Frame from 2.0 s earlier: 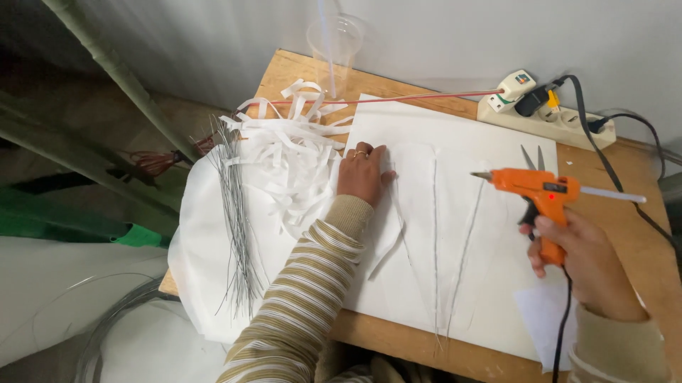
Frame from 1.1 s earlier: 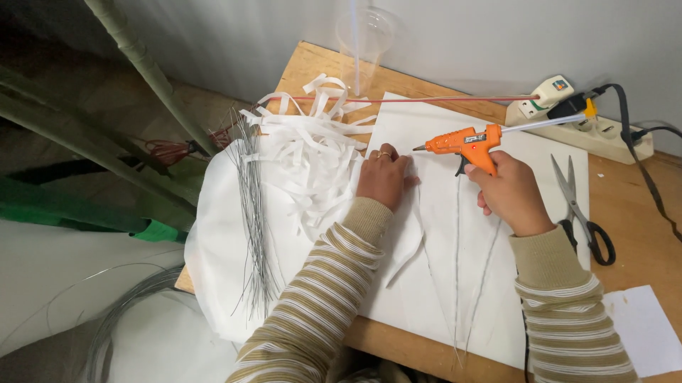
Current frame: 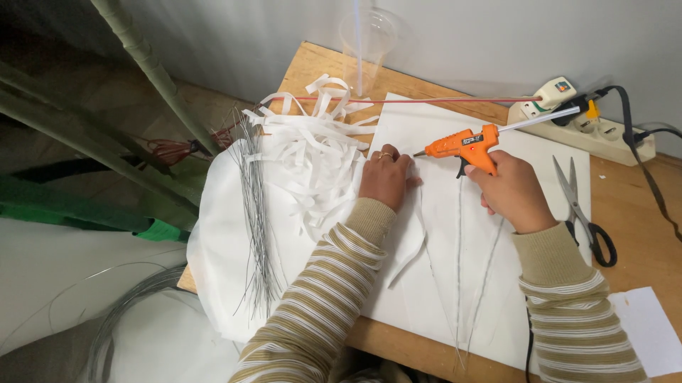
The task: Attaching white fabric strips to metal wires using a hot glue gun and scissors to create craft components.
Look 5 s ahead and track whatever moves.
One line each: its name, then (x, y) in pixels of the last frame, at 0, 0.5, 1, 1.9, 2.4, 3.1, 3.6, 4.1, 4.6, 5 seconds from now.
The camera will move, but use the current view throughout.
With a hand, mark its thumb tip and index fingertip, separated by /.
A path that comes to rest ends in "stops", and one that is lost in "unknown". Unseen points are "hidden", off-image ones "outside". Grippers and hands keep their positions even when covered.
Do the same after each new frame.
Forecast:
orange hot glue gun: (470, 146) (469, 144) (500, 158) (564, 237) (594, 319) (601, 320) (610, 331) (631, 341) (620, 345) (593, 304)
white fabric strip: (419, 226) (419, 226) (417, 224) (418, 223) (419, 219) (411, 216) (392, 181) (404, 209) (416, 215) (410, 220)
white fabric petal with wire ribs: (459, 242) (459, 242) (459, 242) (459, 242) (459, 242) (451, 228) (439, 218) (450, 233) (460, 250) (460, 250)
left hand: (415, 180)/(407, 165) (414, 180)/(406, 165) (418, 180)/(407, 163) (417, 181)/(407, 151) (416, 178)/(424, 129) (392, 161)/(411, 127) (376, 142)/(392, 112) (519, 293)/(519, 228) (445, 227)/(421, 216) (413, 241)/(401, 245)
right hand: (473, 174)/(481, 169) (473, 173)/(478, 167) (505, 169)/(494, 184) (575, 250)/(551, 262) (609, 335)/(573, 335) (596, 357)/(572, 339) (600, 365)/(579, 348) (621, 379)/(601, 361) (590, 373)/(574, 323) (566, 333)/(553, 318)

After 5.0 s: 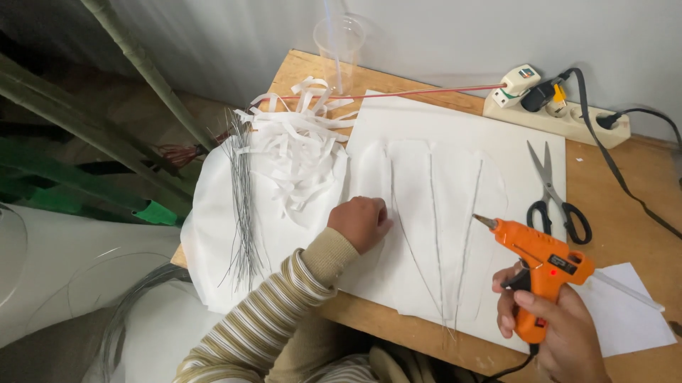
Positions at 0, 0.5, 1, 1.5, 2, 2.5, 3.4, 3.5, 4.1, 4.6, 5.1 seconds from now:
orange hot glue gun: (543, 264) (494, 186) (441, 171) (435, 173) stops
white fabric strip: (386, 202) (374, 127) (376, 125) (378, 117) stops
left hand: (387, 220)/(377, 225) (367, 107)/(373, 102) (358, 110)/(361, 101) (362, 107)/(362, 95) (363, 105)/(363, 94) stops
right hand: (519, 292)/(509, 281) (475, 211)/(464, 195) (426, 188)/(422, 187) (420, 188)/(417, 189) (420, 188)/(419, 190) (420, 189)/(421, 196) (419, 191)/(417, 198) (418, 190)/(417, 199) (416, 192)/(418, 201) stops

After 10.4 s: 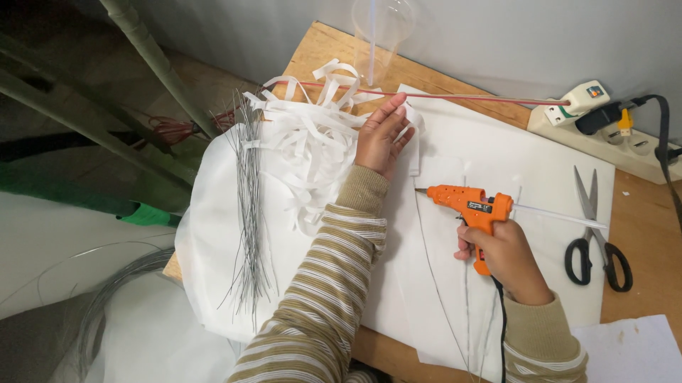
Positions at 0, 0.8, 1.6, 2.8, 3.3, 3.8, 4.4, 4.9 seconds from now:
orange hot glue gun: (477, 209) (477, 209) (479, 210) (478, 214) (530, 257) outside (644, 368) outside
white fabric strip: (416, 124) (416, 125) (416, 125) (416, 124) (415, 130) (441, 162) (435, 230) (440, 239)
left hand: (404, 110)/(402, 96) (404, 111)/(403, 97) (403, 110)/(402, 96) (402, 110)/(401, 95) (403, 109)/(402, 95) (439, 136)/(444, 124) (433, 252)/(443, 238) (442, 288)/(457, 272)
right hand: (461, 230)/(459, 236) (460, 233)/(462, 243) (462, 234)/(464, 241) (461, 238)/(467, 252) (508, 274)/(489, 265) (659, 381)/outside (667, 365)/(677, 381) (435, 221)/(448, 207)

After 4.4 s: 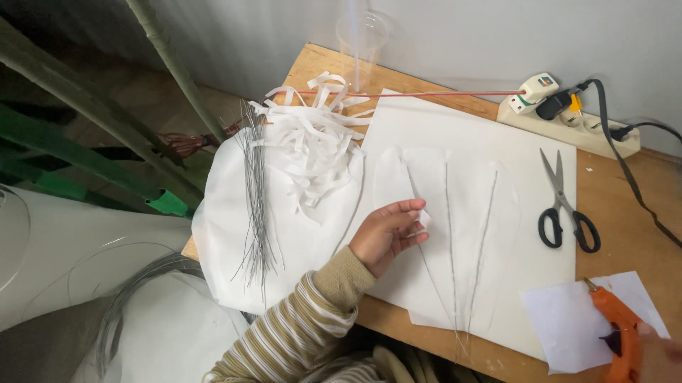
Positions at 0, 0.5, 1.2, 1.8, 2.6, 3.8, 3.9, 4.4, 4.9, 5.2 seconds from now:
white fabric strip: (417, 198) (422, 207) (418, 187) (425, 191) (411, 188) (414, 203) (417, 210) (414, 215) (412, 210) (402, 180)
left hand: (415, 216)/(424, 205) (425, 244)/(438, 233) (393, 183)/(399, 152) (391, 183)/(401, 157) (389, 182)/(394, 166) (394, 198)/(402, 174) (393, 199)/(403, 179) (394, 211)/(402, 185) (393, 212)/(391, 178) (394, 212)/(392, 174)
right hand: (645, 320)/(656, 335) (417, 193)/(429, 183) (430, 194)/(431, 182) (428, 189)/(424, 178) (421, 216)/(419, 200) (416, 228)/(415, 216) (424, 217)/(421, 216) (423, 192)/(406, 184) (428, 195)/(405, 188) (420, 193)/(406, 174)

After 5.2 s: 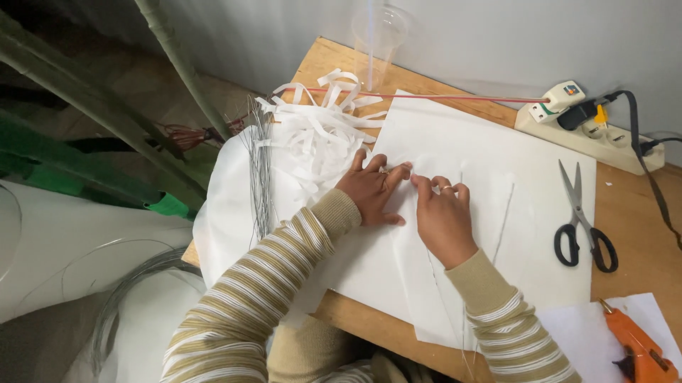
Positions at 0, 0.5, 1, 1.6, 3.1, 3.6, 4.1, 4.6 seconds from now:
white fabric strip: (413, 189) (417, 211) (412, 200) (428, 219) (422, 179) (430, 149) (422, 153) (421, 153)
left hand: (403, 224)/(403, 184) (403, 224)/(406, 176) (403, 222)/(404, 173) (403, 220)/(411, 172) (419, 168)/(430, 167) (423, 142)/(437, 138) (411, 140)/(425, 141) (410, 134)/(422, 140)
right hand: (431, 204)/(416, 183) (435, 216)/(418, 194) (429, 213)/(419, 180) (460, 239)/(442, 198) (489, 222)/(491, 190) (498, 293)/(507, 272) (618, 375)/outside unknown

